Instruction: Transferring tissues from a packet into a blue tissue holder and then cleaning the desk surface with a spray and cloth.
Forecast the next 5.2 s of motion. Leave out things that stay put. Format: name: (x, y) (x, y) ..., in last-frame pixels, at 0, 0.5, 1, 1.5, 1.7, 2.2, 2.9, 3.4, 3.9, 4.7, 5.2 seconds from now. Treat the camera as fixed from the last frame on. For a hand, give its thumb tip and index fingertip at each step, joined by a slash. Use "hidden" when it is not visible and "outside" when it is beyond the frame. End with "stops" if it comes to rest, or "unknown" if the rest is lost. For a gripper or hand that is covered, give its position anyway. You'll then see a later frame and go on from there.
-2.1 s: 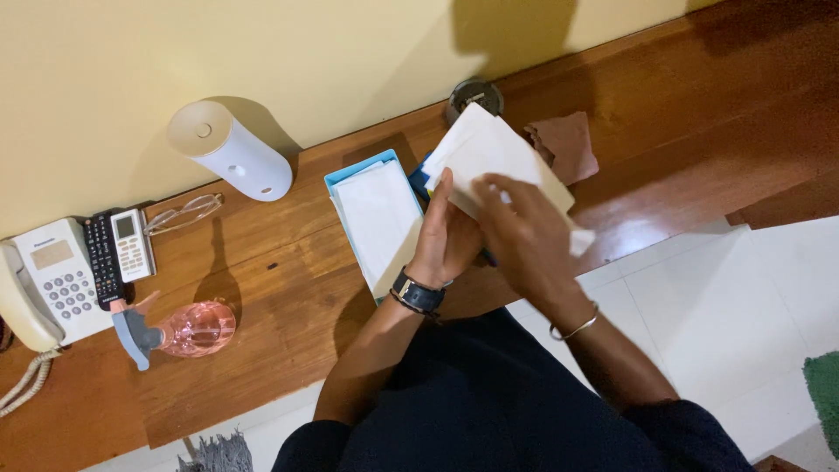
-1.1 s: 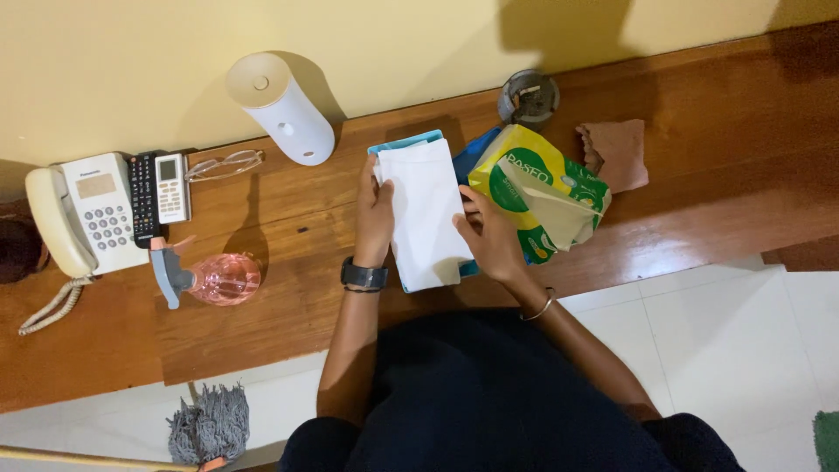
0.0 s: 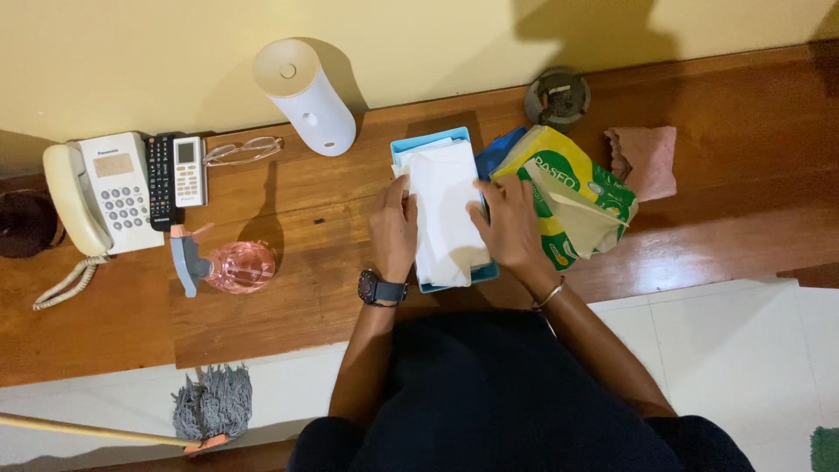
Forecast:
stack of white tissues: (444, 214) (446, 213) (443, 213) (437, 205) (437, 203) (444, 197) (452, 187) stops
green and yellow Paseo tissue packet: (570, 194) (570, 194) (570, 194) (570, 194) (570, 194) (564, 185) (578, 188) (582, 180) (579, 182) (574, 178) (573, 178)
left hand: (411, 196)/(405, 175) (414, 200)/(404, 177) (422, 213)/(410, 184) (415, 210)/(411, 183) (427, 212)/(426, 180) (452, 222)/(476, 193) (536, 205)/(536, 207) (530, 212)/(526, 218) (525, 221)/(522, 225) (533, 215)/(523, 222) (530, 201)/(535, 189)
right hand: (468, 212)/(476, 187) (472, 171)/(477, 164) (468, 170)/(468, 150) (442, 246)/(451, 192) (443, 248)/(450, 196) (563, 218)/(556, 206) (566, 223)/(581, 184) (558, 222)/(558, 191) (561, 215)/(556, 188) (571, 201)/(566, 186) (572, 215)/(561, 198)

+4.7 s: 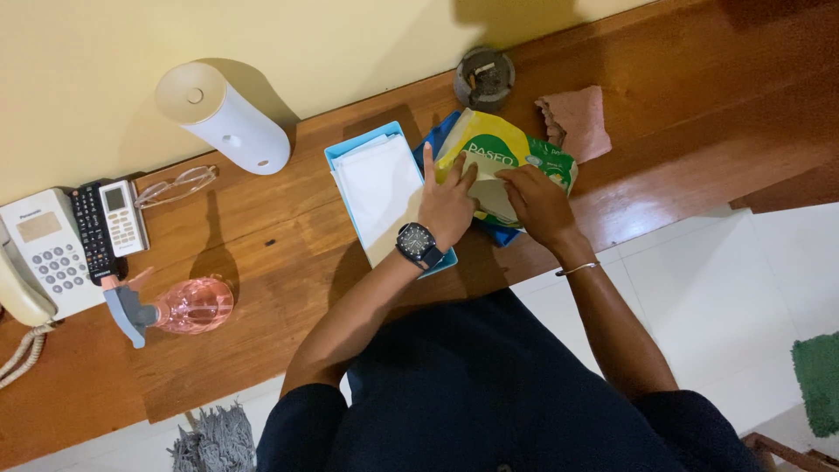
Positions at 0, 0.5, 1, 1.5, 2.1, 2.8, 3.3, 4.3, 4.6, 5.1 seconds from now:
stack of white tissues: hidden hidden (516, 167) (458, 147) (364, 211) (360, 225) (363, 225) (369, 220) (370, 210) (375, 206)
green and yellow Paseo tissue packet: (502, 168) (503, 167) (500, 195) (482, 186) (482, 186) (482, 186) (482, 186) (482, 186) (482, 186) (479, 176)
left hand: (477, 209)/(469, 217) (472, 195)/(475, 182) (472, 186)/(493, 159) (461, 171)/(463, 133) (351, 187)/(378, 176) (355, 209)/(325, 177) (375, 221)/(357, 192) (390, 240)/(360, 193) (398, 281)/(368, 199) (426, 227)/(406, 186)
right hand: (508, 189)/(501, 175) (513, 202)/(499, 187) (549, 173)/(536, 161) (520, 169)/(498, 153) (425, 195)/(435, 156) (412, 219)/(414, 185) (404, 233)/(400, 185) (423, 270)/(393, 196) (419, 277)/(390, 207) (506, 182)/(514, 134)

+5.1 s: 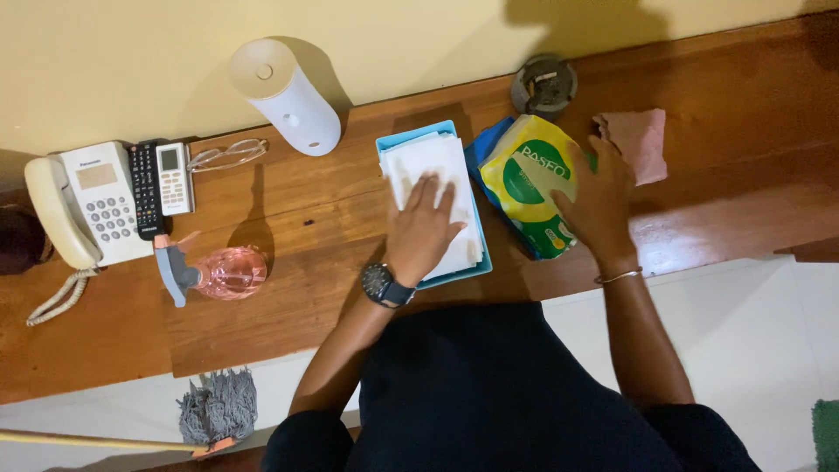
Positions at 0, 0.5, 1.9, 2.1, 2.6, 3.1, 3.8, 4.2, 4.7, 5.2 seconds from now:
green and yellow Paseo tissue packet: (537, 181) (564, 173) (600, 154) (601, 155) (593, 158) (530, 175) (537, 183) stops
blue tissue holder lid with oval slot: (485, 148) (485, 148) (545, 187) (549, 198) (559, 232) (525, 257) (473, 224) (470, 204) (426, 117) (491, 168)
dark round ashtray: (544, 85) (544, 85) (544, 85) (544, 85) (544, 85) (544, 85) (532, 90) (549, 92) (574, 92) (574, 92)
left hand: (464, 226)/(451, 183) (497, 183)/(494, 187) (553, 219)/(552, 217) (556, 221)/(553, 220) (563, 251)/(574, 243) (525, 286)/(547, 274) (450, 266)/(467, 250) (443, 232)/(450, 224) (397, 171)/(379, 155) (419, 183)/(431, 171)
right hand: (551, 192)/(567, 145) (528, 229)/(545, 203) (616, 173)/(615, 163) (640, 165)/(632, 151) (633, 166)/(627, 152) (571, 183)/(561, 170) (506, 113)/(566, 60) (526, 115)/(583, 60) (545, 86)/(549, 60) (517, 191)/(510, 169)

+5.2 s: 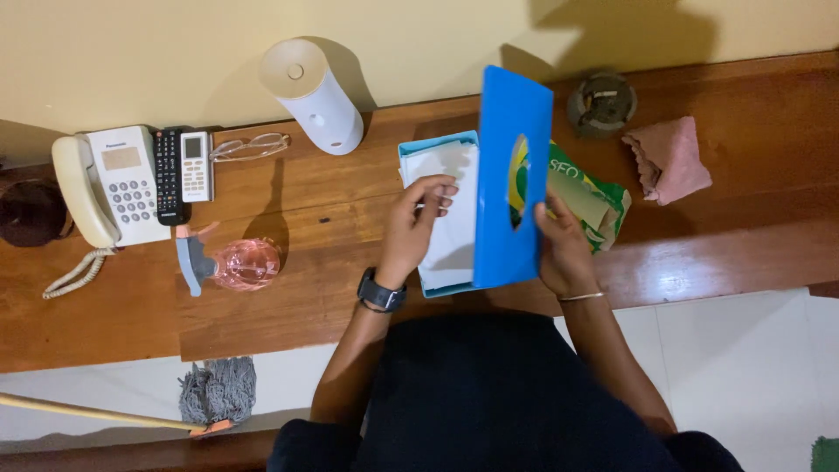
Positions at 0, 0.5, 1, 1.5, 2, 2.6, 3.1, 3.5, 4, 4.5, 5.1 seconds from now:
stack of white tissues: (447, 220) (447, 233) (448, 238) (433, 247) (434, 230) (436, 217) (446, 202) (443, 204) (439, 208) (426, 216) (421, 214)
blue tissue holder lid with oval slot: (513, 181) (532, 192) (535, 194) (490, 195) (454, 195) (450, 193) (458, 197) (452, 205) (448, 210) (436, 214) (435, 212)
left hand: (439, 191)/(453, 180) (462, 182)/(472, 173) (463, 191)/(475, 190) (451, 190)/(457, 180) (445, 202)/(449, 188) (452, 200)/(448, 181) (414, 207)/(418, 191) (424, 214)/(413, 203) (420, 219)/(405, 196) (405, 221)/(387, 197) (395, 200)/(380, 177)
right hand: (537, 205)/(530, 182) (559, 213)/(537, 196) (559, 215)/(538, 201) (510, 209)/(525, 177) (460, 223)/(466, 202) (459, 209)/(464, 201) (463, 215)/(470, 207) (459, 219)/(466, 210) (456, 223)/(460, 210) (448, 229)/(450, 216) (448, 231)/(449, 219)

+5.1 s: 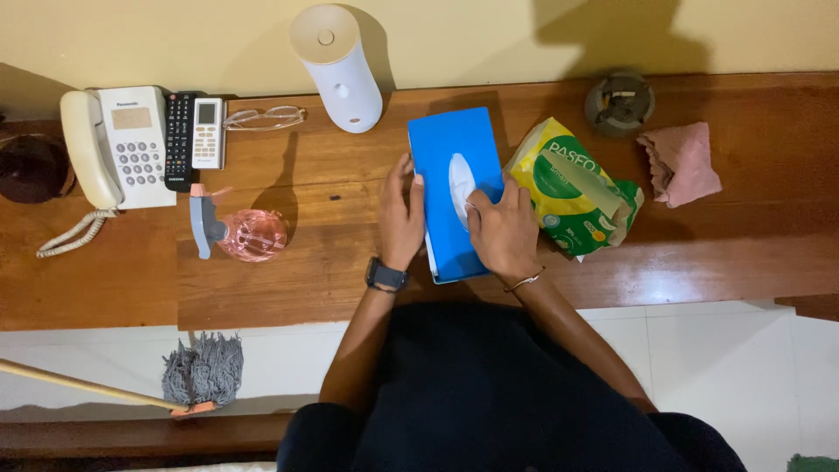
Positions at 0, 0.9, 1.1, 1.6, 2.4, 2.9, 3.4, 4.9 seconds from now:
left hand: (418, 178)/(404, 154) (421, 229)/(410, 177) (434, 243)/(413, 195) (424, 257)/(409, 210) (435, 226)/(417, 190) (433, 224)/(414, 191) (434, 222)/(414, 189) (447, 244)/(416, 198)

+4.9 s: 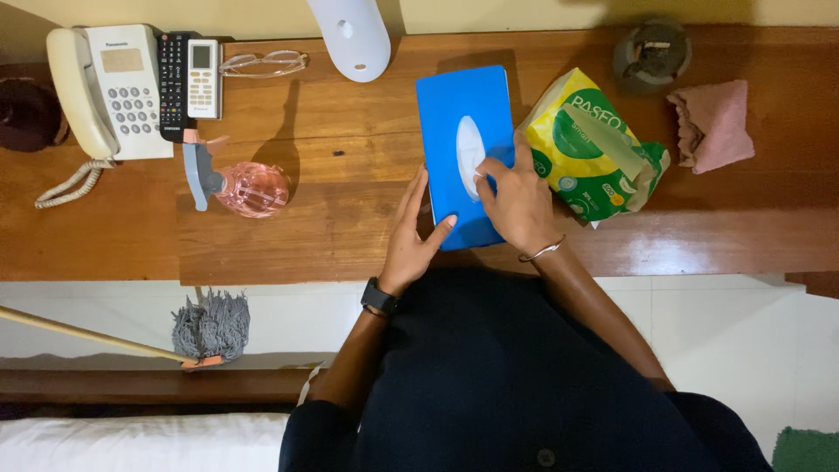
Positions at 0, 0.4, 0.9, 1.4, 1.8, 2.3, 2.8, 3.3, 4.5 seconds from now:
stack of white tissues: (469, 153) (469, 152) (472, 148) (470, 146) (474, 151) (476, 158) (470, 150) (475, 159) (476, 107)
blue tissue holder lid with oval slot: (468, 157) (468, 156) (470, 153) (469, 151) (473, 155) (475, 164) (474, 163) (477, 164) (480, 113)
light blue tissue holder box: (468, 163) (468, 162) (470, 158) (469, 157) (473, 161) (474, 169) (474, 167) (477, 169) (481, 120)
left hand: (455, 220)/(424, 168) (455, 219)/(424, 168) (491, 252)/(467, 172) (487, 246)/(476, 181) (454, 149)/(436, 108) (481, 84)/(473, 80) (479, 82)/(471, 74) (481, 83)/(473, 76) (460, 84)/(454, 60)
right hand: (479, 180)/(480, 170) (478, 179)/(481, 168) (479, 176)/(481, 165) (479, 176)/(482, 163) (483, 177)/(485, 166) (481, 165)/(490, 162) (469, 173)/(474, 155) (485, 166)/(491, 131) (485, 172)/(530, 124)

